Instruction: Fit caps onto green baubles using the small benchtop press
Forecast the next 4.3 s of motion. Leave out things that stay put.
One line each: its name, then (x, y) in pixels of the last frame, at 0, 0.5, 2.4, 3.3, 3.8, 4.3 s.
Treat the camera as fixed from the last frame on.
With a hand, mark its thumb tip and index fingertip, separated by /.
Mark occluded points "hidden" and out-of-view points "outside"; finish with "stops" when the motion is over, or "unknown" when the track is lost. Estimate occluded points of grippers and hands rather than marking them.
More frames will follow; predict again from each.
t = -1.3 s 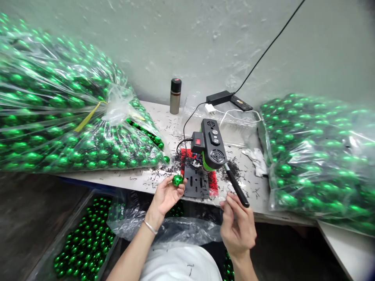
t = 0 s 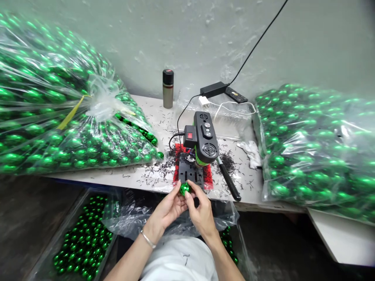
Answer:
black press lever handle: (230, 182) (230, 182) (230, 182) (230, 182) (230, 183) (218, 194)
shiny green bauble: (185, 189) (184, 190) (168, 170) (189, 175) (193, 172) (193, 174)
left hand: (181, 181)/(187, 187) (182, 182)/(186, 188) (166, 168)/(171, 162) (191, 178)/(192, 171) (194, 176)/(193, 166) (195, 177)/(192, 169)

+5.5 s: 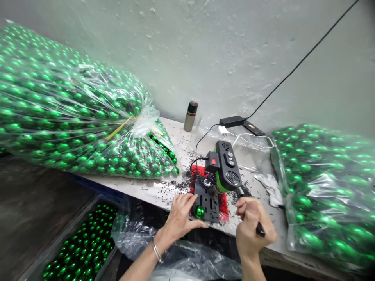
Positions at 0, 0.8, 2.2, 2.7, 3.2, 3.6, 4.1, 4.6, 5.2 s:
black press lever handle: (252, 217) (246, 221) (234, 223) (251, 218) (248, 220) (246, 222) (251, 221) (249, 221) (235, 224)
shiny green bauble: (175, 171) (182, 174) (208, 198) (207, 198) hidden hidden hidden hidden hidden
shiny green bauble: hidden hidden hidden hidden hidden hidden (189, 183) (205, 196) (208, 199)
left hand: (206, 217)/(198, 194) (181, 173)/(183, 167) (211, 202)/(208, 194) (210, 206)/(207, 195) (174, 162)/(179, 165) (178, 161)/(179, 160) (189, 181)/(190, 178) (205, 199)/(204, 190) (210, 203)/(207, 194)
right hand: (249, 204)/(239, 214) (242, 210)/(234, 219) (233, 224)/(224, 224) (245, 211)/(236, 220) (243, 209)/(235, 220) (243, 210)/(235, 221) (246, 208)/(238, 219) (244, 209)/(236, 219) (236, 222)/(225, 225)

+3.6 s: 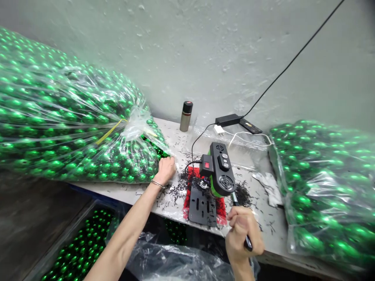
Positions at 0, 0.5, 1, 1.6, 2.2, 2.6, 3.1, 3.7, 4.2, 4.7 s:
black press lever handle: (243, 229) (247, 228) (245, 228) (232, 230) (240, 231) (244, 228) (242, 230) (241, 228) (240, 229) (231, 228)
shiny green bauble: hidden (184, 186) (201, 199) (204, 202) (204, 201) (193, 231) hidden hidden hidden hidden
shiny green bauble: hidden hidden hidden hidden hidden hidden hidden (195, 194) (203, 199) (204, 201)
left hand: (173, 163)/(174, 162) (184, 185)/(185, 181) (202, 203)/(200, 193) (207, 206)/(204, 196) (207, 206)/(204, 197) (198, 242)/(193, 222) (181, 174)/(176, 177) (198, 197)/(197, 190) (203, 204)/(203, 195) (205, 205)/(204, 196)
right hand: (239, 216)/(231, 228) (241, 214)/(233, 227) (240, 216)/(232, 226) (232, 228)/(221, 231) (236, 223)/(228, 232) (241, 217)/(232, 231) (239, 218)/(230, 231) (237, 218)/(230, 231) (236, 219)/(229, 232) (230, 228)/(220, 231)

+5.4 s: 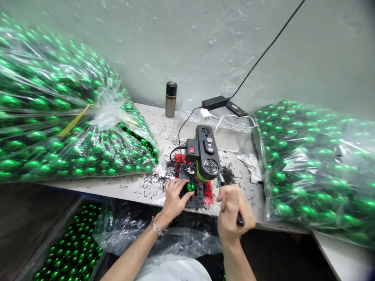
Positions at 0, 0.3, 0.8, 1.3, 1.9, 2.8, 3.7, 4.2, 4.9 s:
black press lever handle: (233, 205) (228, 210) (225, 209) (225, 211) (224, 210) (216, 210) (231, 208) (226, 209) (226, 209)
shiny green bauble: (190, 187) (177, 215) hidden hidden hidden hidden hidden hidden hidden
shiny green bauble: hidden hidden (159, 159) (177, 180) (188, 184) (193, 187) (184, 200) hidden hidden
left hand: (191, 192)/(190, 184) (174, 191)/(172, 178) (163, 162)/(162, 160) (177, 177)/(178, 171) (189, 188)/(188, 180) (195, 191)/(193, 182) (190, 209)/(184, 187) (158, 160)/(160, 161) (188, 184)/(183, 176)
right hand: (226, 197)/(221, 212) (223, 198)/(217, 215) (221, 200)/(216, 215) (221, 201)/(216, 216) (218, 201)/(214, 216) (216, 211)/(206, 214) (227, 195)/(222, 212) (221, 199)/(216, 214) (219, 200)/(215, 215)

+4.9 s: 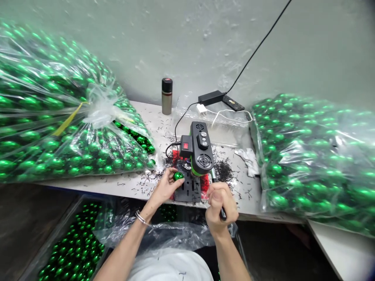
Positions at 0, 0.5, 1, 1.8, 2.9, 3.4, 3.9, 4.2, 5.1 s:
black press lever handle: (220, 201) (217, 204) (212, 205) hidden (223, 203) (219, 203) (217, 205) (218, 206) (208, 201)
shiny green bauble: (178, 176) (189, 182) (190, 182) hidden hidden hidden hidden hidden hidden
shiny green bauble: hidden hidden hidden hidden (162, 168) (179, 178) (187, 182) stops
left hand: (184, 179)/(180, 171) (191, 185)/(190, 177) (193, 186)/(191, 177) (179, 219)/(172, 192) (169, 168)/(165, 160) (182, 178)/(180, 173) (189, 184)/(189, 177) stops
right hand: (213, 192)/(209, 207) (213, 195)/(208, 206) (210, 203)/(201, 206) unknown

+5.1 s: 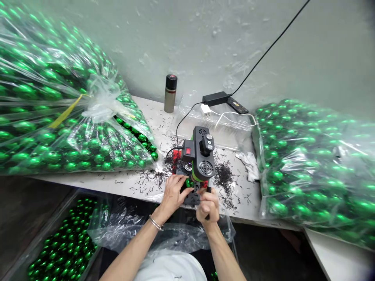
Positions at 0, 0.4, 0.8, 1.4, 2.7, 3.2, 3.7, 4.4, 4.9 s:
black press lever handle: (208, 205) (233, 200) (227, 203) (226, 206) (233, 201) (233, 201) (233, 201) (227, 203) (211, 211)
shiny green bauble: hidden hidden hidden (157, 164) (214, 236) hidden hidden hidden hidden
shiny green bauble: hidden hidden hidden hidden (151, 162) (154, 158) (165, 169) (190, 184) (191, 184)
left hand: (191, 187)/(190, 179) (191, 193)/(187, 182) (156, 160)/(160, 152) (151, 166)/(150, 156) (187, 219)/(190, 204) (156, 162)/(155, 155) (163, 167)/(165, 163) (191, 187)/(190, 179) (192, 189)/(190, 179)
right hand: (207, 208)/(201, 209) (225, 194)/(215, 203) (221, 195)/(211, 201) (221, 196)/(210, 202) (201, 231)/(206, 217) unknown

